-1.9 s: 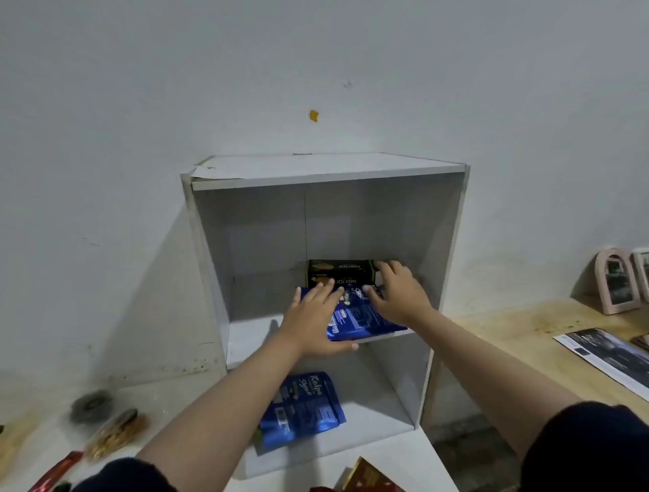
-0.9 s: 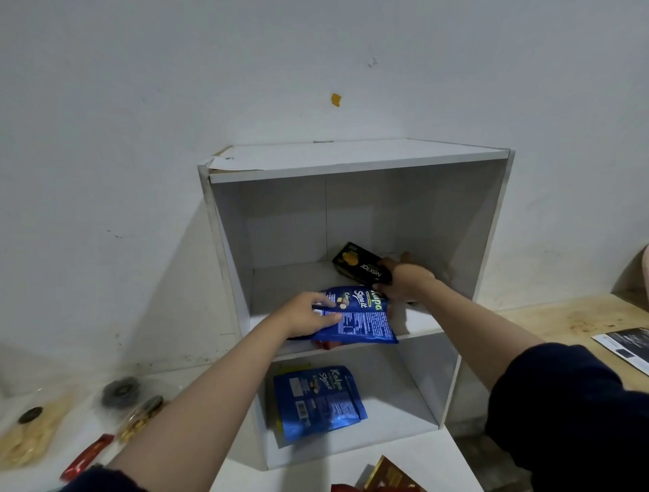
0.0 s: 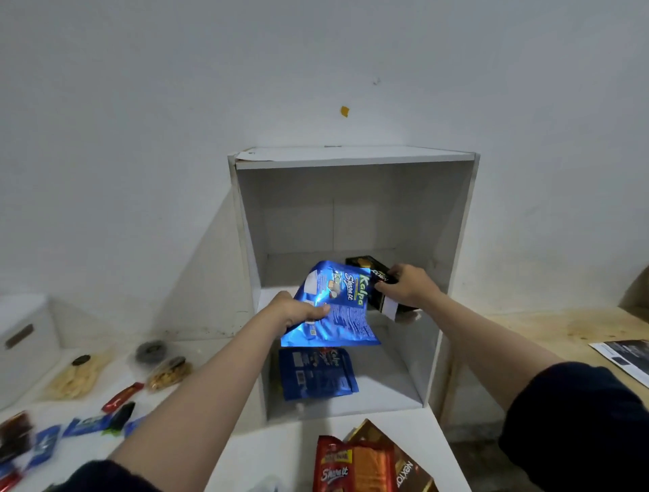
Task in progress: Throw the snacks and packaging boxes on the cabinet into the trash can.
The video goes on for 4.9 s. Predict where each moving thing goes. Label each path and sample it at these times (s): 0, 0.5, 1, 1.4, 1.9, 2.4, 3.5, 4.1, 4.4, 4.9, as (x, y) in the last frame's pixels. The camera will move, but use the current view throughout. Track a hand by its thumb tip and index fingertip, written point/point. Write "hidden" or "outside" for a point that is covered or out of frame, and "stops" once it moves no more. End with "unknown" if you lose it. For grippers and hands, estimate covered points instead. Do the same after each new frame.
blue Kalpa snack pouch: (334, 304) (231, 446) hidden hidden hidden hidden hidden hidden hidden hidden
black Nextar snack box: (380, 283) (311, 356) outside hidden hidden hidden hidden hidden hidden hidden
red Share It pouch with brown box: (363, 464) (363, 464) (363, 464) (363, 464) (363, 464) (363, 464) (363, 464) (363, 464) (363, 464) outside
left hand: (333, 313)/(314, 311) (232, 451)/(202, 449) unknown
right hand: (377, 283)/(386, 280) (317, 355)/(327, 353) outside unknown

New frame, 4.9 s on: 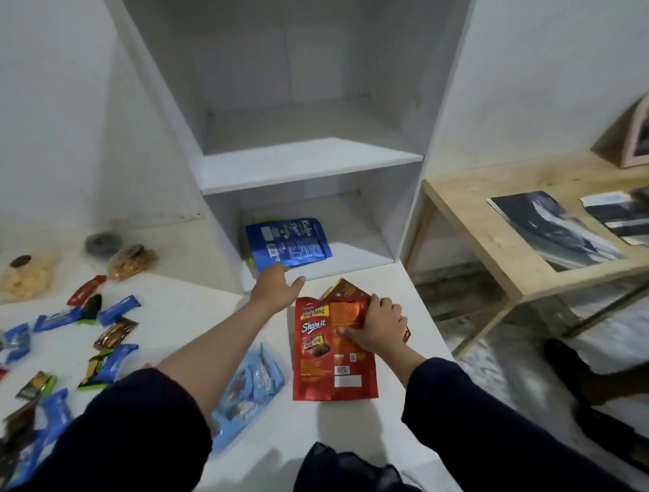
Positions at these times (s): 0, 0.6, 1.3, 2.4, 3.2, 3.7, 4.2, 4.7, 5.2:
blue Kalpa pouch with yellow packet: (287, 242) (288, 243) (296, 264) (307, 272) outside hidden outside outside outside
red Share It pouch with brown box: (335, 346) (344, 350) (343, 356) (364, 336) outside outside outside outside outside
left hand: (304, 277)/(286, 270) (294, 283)/(287, 248) (291, 248)/(275, 257) (300, 264)/(292, 264) outside unknown
right hand: (338, 326)/(371, 299) (348, 325)/(376, 301) (348, 329)/(376, 305) (371, 320)/(402, 314) outside outside outside outside outside

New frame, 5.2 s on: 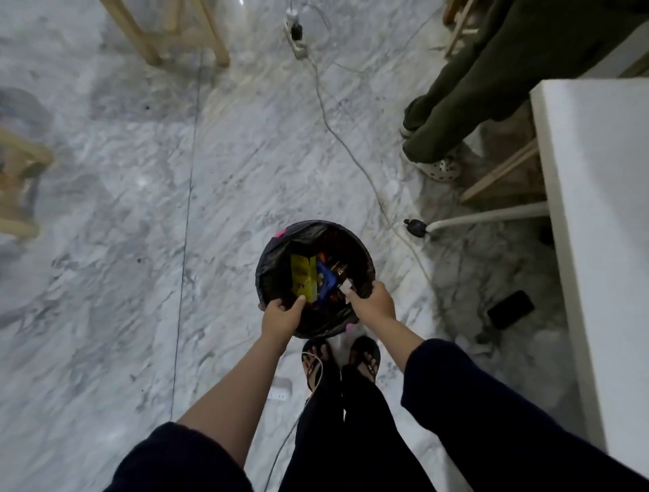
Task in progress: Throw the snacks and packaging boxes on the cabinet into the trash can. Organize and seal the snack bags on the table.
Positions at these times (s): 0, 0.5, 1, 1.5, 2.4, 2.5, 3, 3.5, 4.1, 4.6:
left hand: (307, 290)/(284, 304) (427, 296)/(407, 298) outside outside outside outside unknown
right hand: (347, 290)/(370, 284) (446, 327)/(476, 316) outside outside outside outside unknown

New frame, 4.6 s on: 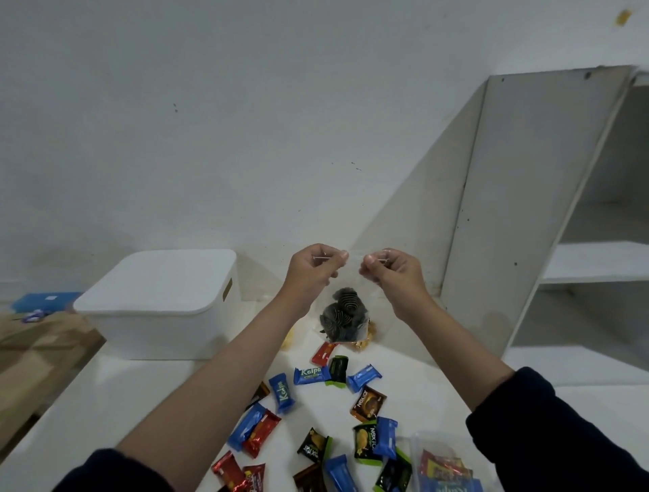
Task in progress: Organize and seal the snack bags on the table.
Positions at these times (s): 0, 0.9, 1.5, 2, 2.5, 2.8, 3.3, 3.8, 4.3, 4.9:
clear bag of dark striped snacks: (345, 307) (348, 310) (339, 310) (326, 307) (326, 315) (321, 335) (342, 312) (319, 330) (332, 343) (332, 340)
left hand: (345, 253)/(342, 258) (349, 256)/(349, 257) (336, 257)/(329, 257) (311, 255)/(304, 257) (302, 251)/(306, 257) (319, 236)/(323, 250) (323, 244)/(327, 269) (329, 290)/(331, 287) (336, 289)/(338, 296) (332, 298)/(327, 302)
right hand: (365, 258)/(365, 264) (354, 260)/(357, 258) (343, 262)/(349, 262) (346, 264)/(337, 261) (360, 258)/(331, 277) (328, 281)/(325, 268) (343, 276)/(340, 272) (329, 284)/(333, 293) (329, 309)/(332, 311) (341, 308)/(336, 312)

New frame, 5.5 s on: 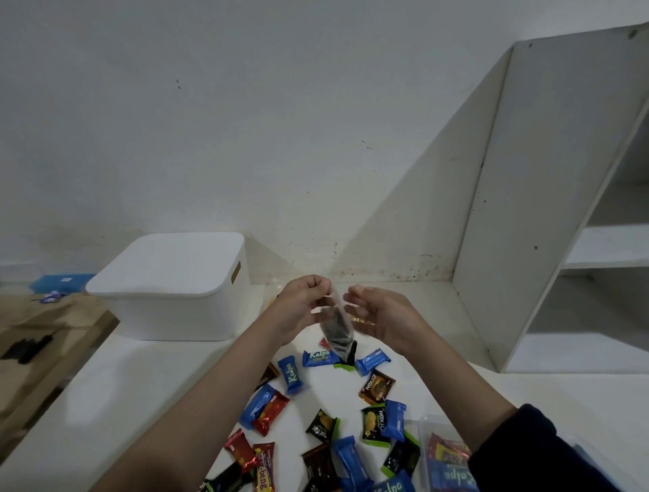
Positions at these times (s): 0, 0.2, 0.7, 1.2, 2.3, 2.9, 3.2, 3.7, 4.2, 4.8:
clear bag of dark striped snacks: (338, 327) (338, 325) (336, 316) (319, 310) stops
clear bag of golden brown snacks: (370, 317) (370, 317) (370, 317) (365, 318) (367, 295) (360, 318) (365, 324) (346, 316) (358, 323) (355, 321)
left hand: (331, 284)/(332, 290) (326, 286)/(333, 292) (328, 315)/(321, 322) (317, 313)/(312, 316) (351, 253)/(362, 260) (325, 269)/(337, 268) (332, 271)/(344, 269) (326, 262)/(336, 266) (346, 273)/(350, 273) (348, 272)/(350, 272)
right hand: (351, 291)/(345, 292) (348, 307)/(354, 281) (341, 302)/(344, 308) (373, 307)/(387, 319) (389, 262)/(390, 260) (385, 267)/(382, 272) (393, 271)/(390, 279) (375, 274)/(370, 277) (373, 272)/(369, 276) (357, 275)/(373, 282)

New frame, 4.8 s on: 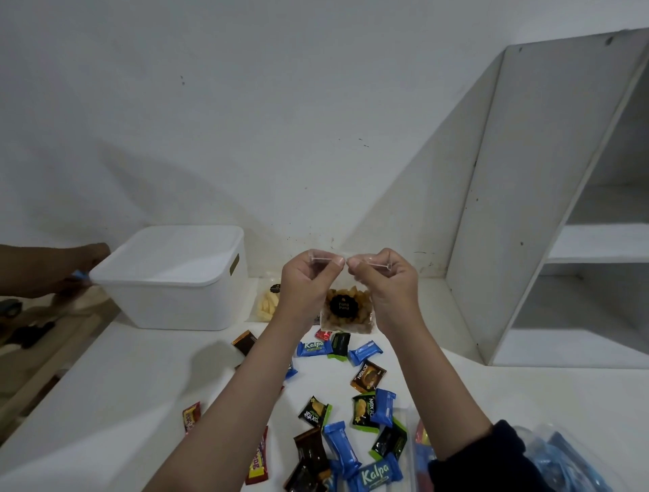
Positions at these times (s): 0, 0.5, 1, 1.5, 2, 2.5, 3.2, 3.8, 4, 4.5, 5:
clear bag of golden brown snacks: (347, 306) (342, 309) (324, 313) (307, 313) (349, 344) (346, 346) (346, 323) (368, 294) (366, 297) (377, 300) (380, 298)
left hand: (340, 260)/(342, 259) (338, 262)/(340, 263) (309, 254)/(326, 265) (306, 254)/(322, 270) (323, 273)/(324, 293) (337, 304)/(340, 311) (332, 289)/(335, 296) (350, 302)/(336, 294) (362, 311)/(353, 302) (369, 311)/(364, 306) (318, 295)/(315, 289)
right hand: (349, 263)/(364, 269) (344, 265)/(359, 271) (349, 265)/(352, 279) (349, 280)/(344, 270) (342, 302)/(341, 304) (340, 312)/(338, 316) (346, 321)/(361, 302) (374, 309)/(389, 301) (377, 305)/(382, 299) (388, 312)/(387, 309) (343, 292)/(346, 286)

